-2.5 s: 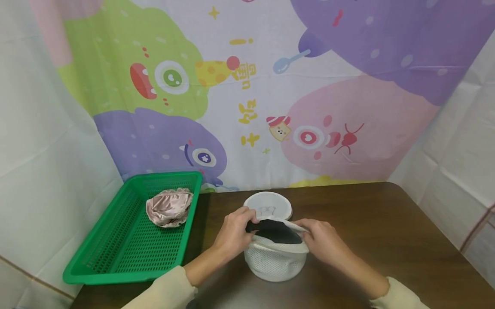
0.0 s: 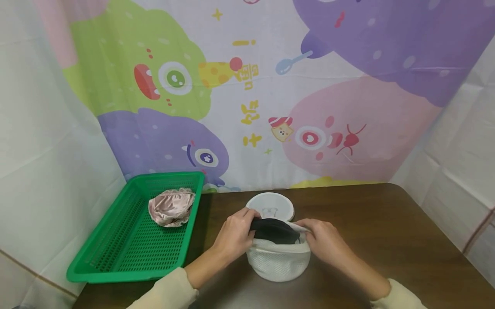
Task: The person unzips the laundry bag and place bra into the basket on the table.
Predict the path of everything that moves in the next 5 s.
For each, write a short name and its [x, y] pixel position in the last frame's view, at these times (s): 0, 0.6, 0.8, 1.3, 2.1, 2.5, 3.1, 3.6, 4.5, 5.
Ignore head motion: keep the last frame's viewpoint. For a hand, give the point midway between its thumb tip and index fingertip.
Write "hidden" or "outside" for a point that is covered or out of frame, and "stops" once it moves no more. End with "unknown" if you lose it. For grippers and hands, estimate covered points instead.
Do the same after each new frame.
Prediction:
black bra: [274, 231] [280, 235] [281, 237] [279, 235] [275, 233] [274, 233] [272, 232] [270, 228] [267, 219] [264, 214]
left hand: [254, 221] [261, 226] [263, 229] [261, 225] [259, 222] [259, 221] [256, 218] [255, 214] [251, 204] [249, 199]

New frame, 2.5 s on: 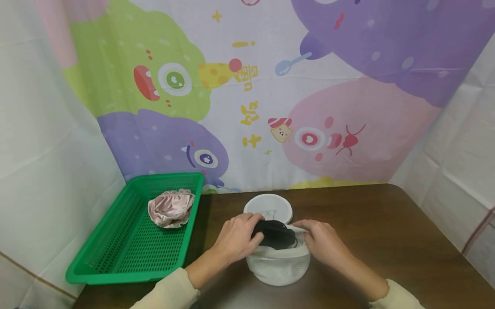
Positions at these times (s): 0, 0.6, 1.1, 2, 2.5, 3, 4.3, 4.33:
black bra: [274, 234] [271, 233] [270, 229] [266, 220] [263, 214] [261, 212] [246, 211] [245, 211]
left hand: [258, 222] [256, 219] [255, 215] [250, 205] [248, 200] [246, 198] [232, 196] [231, 196]

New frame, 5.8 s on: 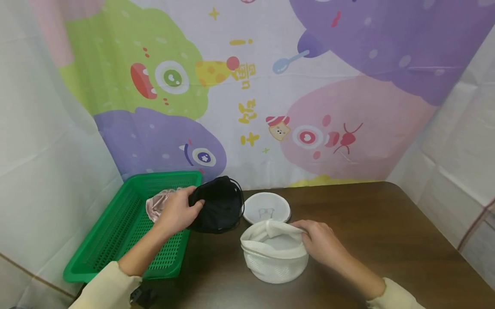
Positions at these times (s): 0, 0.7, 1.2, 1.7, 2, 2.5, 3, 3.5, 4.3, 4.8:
black bra: [216, 205] [203, 201] [195, 197] [190, 190] [186, 186] [180, 180] [172, 180] [168, 184] [166, 191] [165, 192]
left hand: [203, 192] [191, 191] [182, 188] [176, 183] [172, 180] [165, 177] [157, 179] [152, 182] [151, 190] [151, 191]

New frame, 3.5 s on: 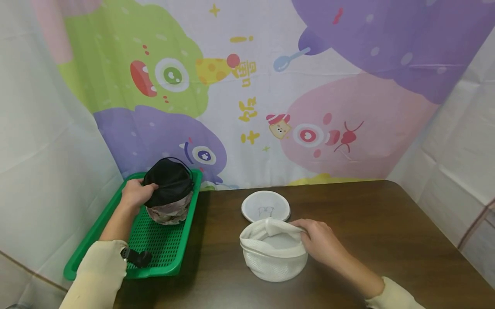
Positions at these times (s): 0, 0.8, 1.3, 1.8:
black bra: [168, 182] [166, 189] [165, 190] [169, 195]
left hand: [152, 180] [151, 188] [151, 189] [155, 191]

